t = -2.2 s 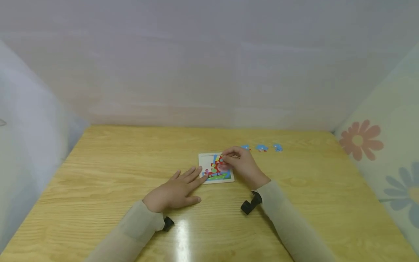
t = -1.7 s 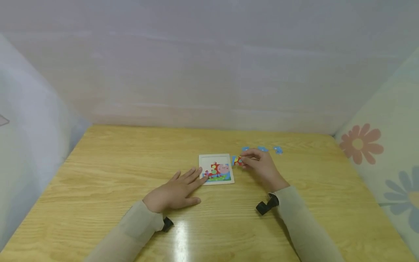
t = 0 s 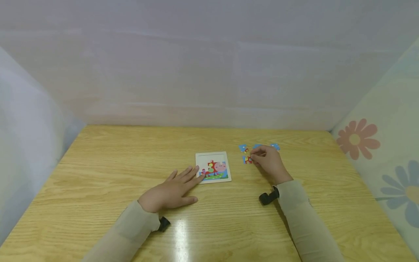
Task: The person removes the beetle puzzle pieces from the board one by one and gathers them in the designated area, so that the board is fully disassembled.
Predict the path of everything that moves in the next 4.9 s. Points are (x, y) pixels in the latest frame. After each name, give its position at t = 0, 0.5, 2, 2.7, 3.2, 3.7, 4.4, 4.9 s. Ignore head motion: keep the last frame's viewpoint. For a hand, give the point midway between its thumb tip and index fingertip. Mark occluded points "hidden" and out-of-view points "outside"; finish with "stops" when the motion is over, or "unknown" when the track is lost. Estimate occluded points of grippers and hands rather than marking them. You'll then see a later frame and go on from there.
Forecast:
red and yellow puzzle piece: (212, 167) (212, 167) (212, 166) (213, 165) (211, 165) (217, 159) (238, 158) (251, 155)
right hand: (245, 156) (233, 158) (207, 165) (207, 164) (207, 161) (213, 156) (235, 154) (249, 152)

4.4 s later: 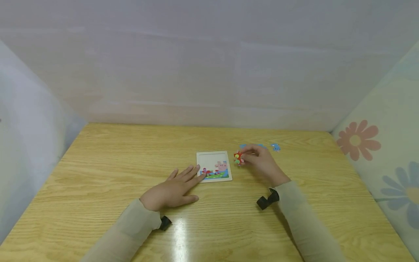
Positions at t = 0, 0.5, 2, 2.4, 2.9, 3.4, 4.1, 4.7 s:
red and yellow puzzle piece: (238, 158) (252, 155) (263, 158) stops
right hand: (235, 154) (250, 152) (261, 155) (255, 153) (237, 157) (222, 164) stops

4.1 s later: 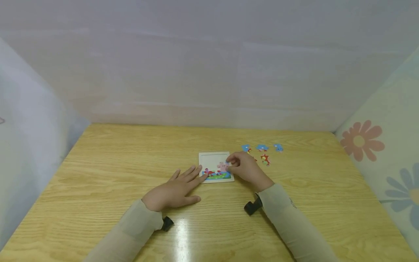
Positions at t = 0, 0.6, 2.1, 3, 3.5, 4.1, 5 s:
pink puzzle piece: (223, 167) (223, 166) (223, 166) (223, 165) (223, 164) (244, 159) (276, 155)
right hand: (221, 166) (221, 165) (221, 164) (221, 163) (222, 161) (241, 155) (273, 149)

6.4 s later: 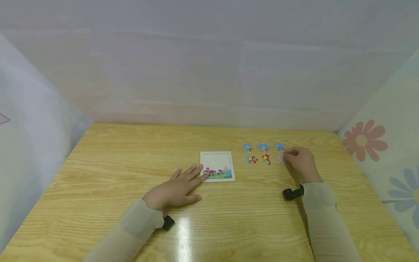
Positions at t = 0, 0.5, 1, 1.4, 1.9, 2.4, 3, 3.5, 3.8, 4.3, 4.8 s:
right hand: (278, 154) (265, 151) (241, 154) (217, 162) (207, 170) (204, 172) (203, 172) (204, 172) (204, 171) (204, 171) (206, 167)

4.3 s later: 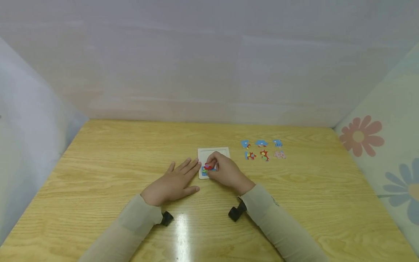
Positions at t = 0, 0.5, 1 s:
magenta, green and blue corner puzzle piece: (207, 170) (209, 168) (215, 164)
right hand: (202, 168) (204, 164) (210, 158)

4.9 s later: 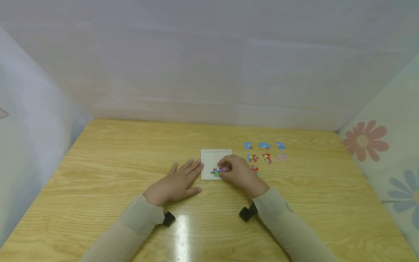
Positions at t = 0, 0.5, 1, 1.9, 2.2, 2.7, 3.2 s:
green and purple puzzle piece: (217, 172) (217, 173) (217, 172) (217, 172) (218, 171) (221, 169) (236, 168)
right hand: (213, 171) (213, 171) (213, 171) (213, 170) (214, 167) (218, 164) (232, 162)

